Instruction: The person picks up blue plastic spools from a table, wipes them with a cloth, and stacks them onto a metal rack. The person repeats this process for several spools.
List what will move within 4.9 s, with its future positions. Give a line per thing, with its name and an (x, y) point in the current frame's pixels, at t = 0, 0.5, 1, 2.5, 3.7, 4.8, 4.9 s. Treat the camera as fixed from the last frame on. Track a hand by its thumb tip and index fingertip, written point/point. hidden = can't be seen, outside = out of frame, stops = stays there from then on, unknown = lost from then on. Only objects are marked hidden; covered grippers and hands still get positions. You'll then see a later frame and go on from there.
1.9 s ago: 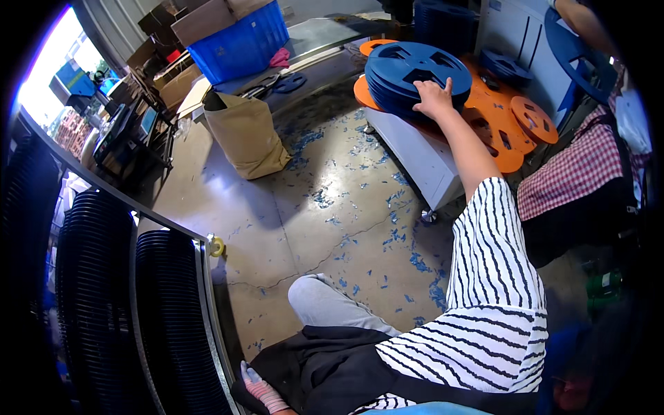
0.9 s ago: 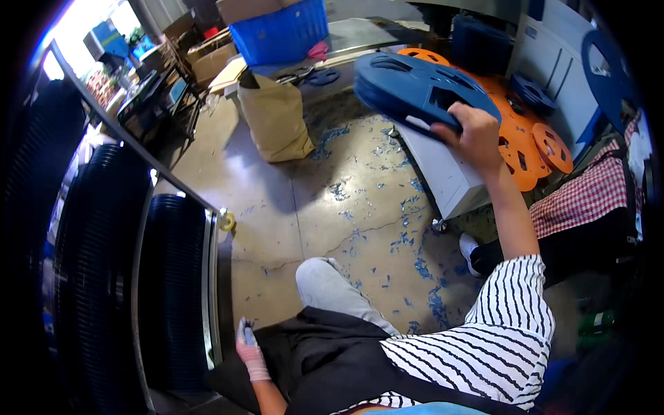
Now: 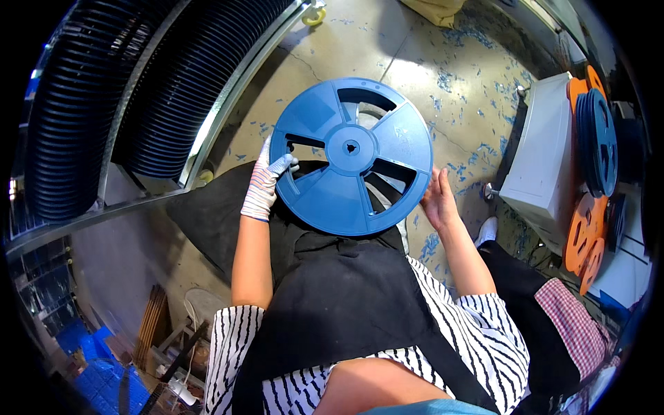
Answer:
blue plastic spool: (351, 148) (354, 146) (349, 140) (340, 156) outside stops
left hand: (291, 155)/(281, 134) (292, 151)/(281, 127) (287, 152)/(275, 130) (283, 165)/(259, 141) (246, 69)/(237, 65) (263, 167)/(254, 149) (273, 165)/(262, 145)
right hand: (446, 169)/(429, 161) (448, 172)/(394, 173) (431, 162)/(410, 162) (427, 176)/(396, 182) (436, 185)/(407, 181) stops

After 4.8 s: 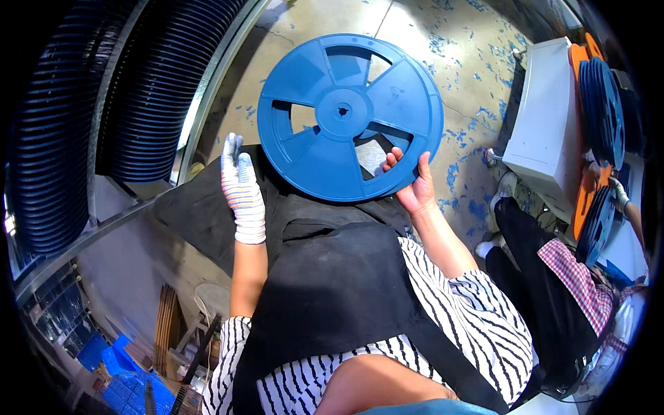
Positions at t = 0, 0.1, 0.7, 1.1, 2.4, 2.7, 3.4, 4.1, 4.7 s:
blue plastic spool: (343, 113) (344, 112) (342, 110) (251, 102) (175, 168) (170, 190) (175, 190) (148, 169) (144, 176)
blue plastic spool: hidden hidden (364, 118) (366, 114) (370, 103) (371, 101) (387, 93) (399, 84) (402, 85)
left hand: (245, 152)/(234, 134) (254, 148)/(242, 129) (351, 144)/(316, 103) (263, 132)/(259, 105) (178, 204)/(205, 155) (176, 222)/(197, 175) (181, 198)/(185, 193) (146, 172)/(156, 170) (128, 185)/(137, 176)
right hand: (431, 152)/(395, 149) (430, 152)/(395, 149) (426, 152)/(391, 148) (436, 153)/(403, 146) (446, 138)/(414, 137) (449, 133)/(418, 140) (465, 123)/(430, 130) (474, 111)/(445, 124) (475, 107)/(450, 124)

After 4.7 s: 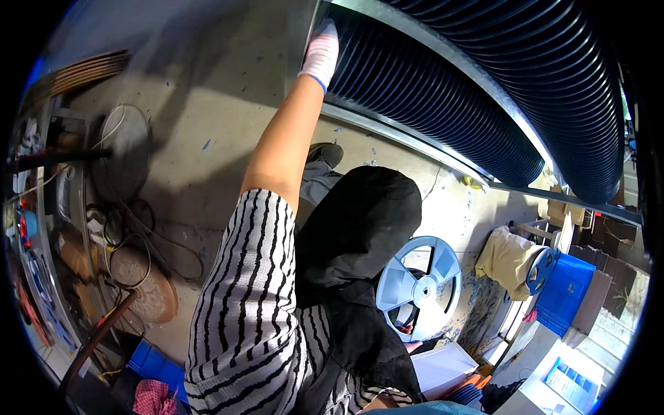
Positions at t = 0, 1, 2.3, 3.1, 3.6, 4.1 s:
blue plastic spool: (421, 289) (457, 264) (426, 215) (384, 176) (315, 129) (321, 76)
left hand: (331, 24)/(331, 33) (350, 174)/(346, 148) (408, 246)/(428, 243) (365, 197)/(394, 200) (310, 145)/(308, 133) (310, 81)/(320, 93)
right hand: (425, 339)/(410, 330) (451, 334)/(448, 318) (442, 311)/(438, 293) (417, 293)/(414, 283) (413, 290)/(411, 282) (410, 287)/(409, 280)

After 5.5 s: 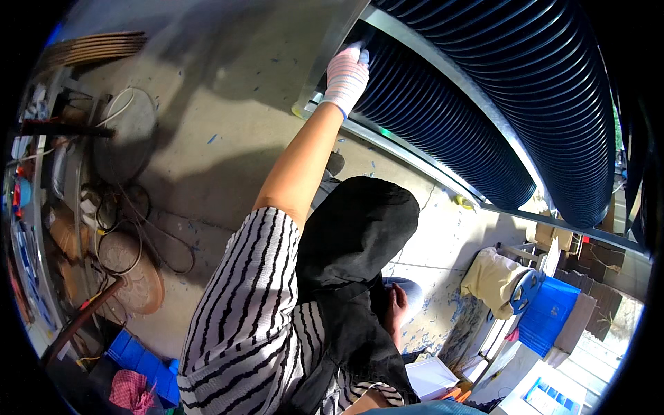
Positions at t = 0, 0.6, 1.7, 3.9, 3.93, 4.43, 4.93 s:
blue plastic spool: hidden hidden hidden (429, 350) (412, 332) (389, 314) (401, 327)
left hand: (362, 54)/(359, 45) (310, 133)/(297, 113) (385, 251)/(403, 236) (427, 281)/(426, 275) (421, 282)/(419, 276) (387, 286)/(394, 263) (390, 294)/(404, 272)
right hand: (392, 291)/(392, 284) (390, 290)/(391, 283) (400, 309)/(404, 302) (389, 373)/(395, 375) (378, 369)/(386, 371) (388, 357)/(378, 340) (403, 364)/(393, 352)

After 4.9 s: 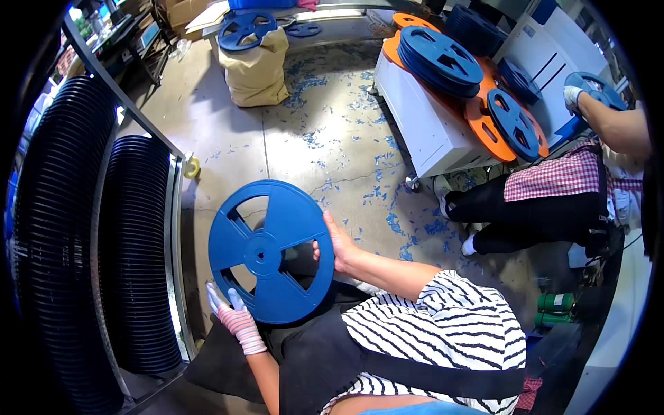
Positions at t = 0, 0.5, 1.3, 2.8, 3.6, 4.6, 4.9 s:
blue plastic spool: (266, 252) (230, 254) (208, 299) (181, 360) (195, 369) (165, 374) (167, 378)
blue plastic spool: hidden hidden (266, 251) (268, 241) (275, 218) stops
left hand: (231, 289)/(209, 284) (264, 277)/(217, 269) (231, 314)/(186, 316) (192, 387)/(192, 352) (204, 377)/(202, 369) (174, 379)/(171, 378) (173, 390)/(173, 385)
right hand: (327, 210)/(313, 231) (285, 208)/(276, 234) (304, 200)/(293, 223) (306, 193)/(298, 209) (310, 172)/(307, 193) (296, 183)/(297, 194) (299, 180)/(301, 193)

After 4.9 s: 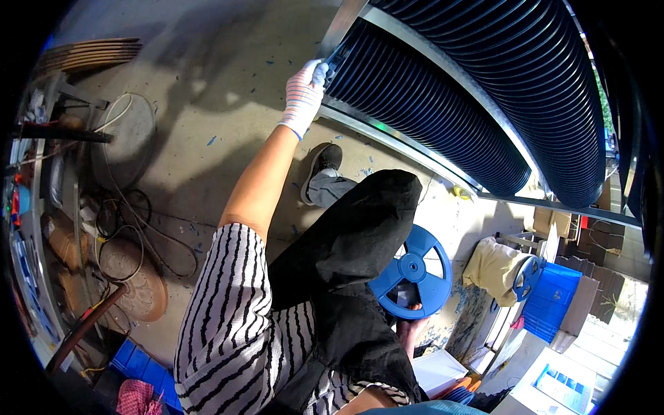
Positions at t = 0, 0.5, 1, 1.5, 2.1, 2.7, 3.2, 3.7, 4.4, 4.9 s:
blue plastic spool: (335, 60) (329, 56) (321, 77) (321, 78) (332, 61) (332, 61) (335, 59) (335, 59) hidden hidden
blue plastic spool: (412, 270) (411, 268) (412, 269) (411, 268) (412, 269) (411, 268) (410, 267) (458, 248) (388, 189) (375, 203)
left hand: (328, 65)/(326, 64) (337, 63)/(311, 56) (307, 101)/(303, 93) (308, 107)/(304, 96) (318, 75)/(319, 65) (333, 99)/(319, 79) (340, 119)/(330, 100) (319, 149)/(311, 131) (232, 166)/(230, 135) (340, 247)/(335, 201)
right hand: (433, 306)/(424, 304) (436, 310)/(423, 303) (435, 310)/(424, 303) (433, 307)/(422, 298) (435, 305)/(424, 302) (435, 305)/(424, 300) (437, 308)/(424, 300) (473, 312)/(466, 306) (448, 251)/(433, 255) (451, 267)/(421, 258)

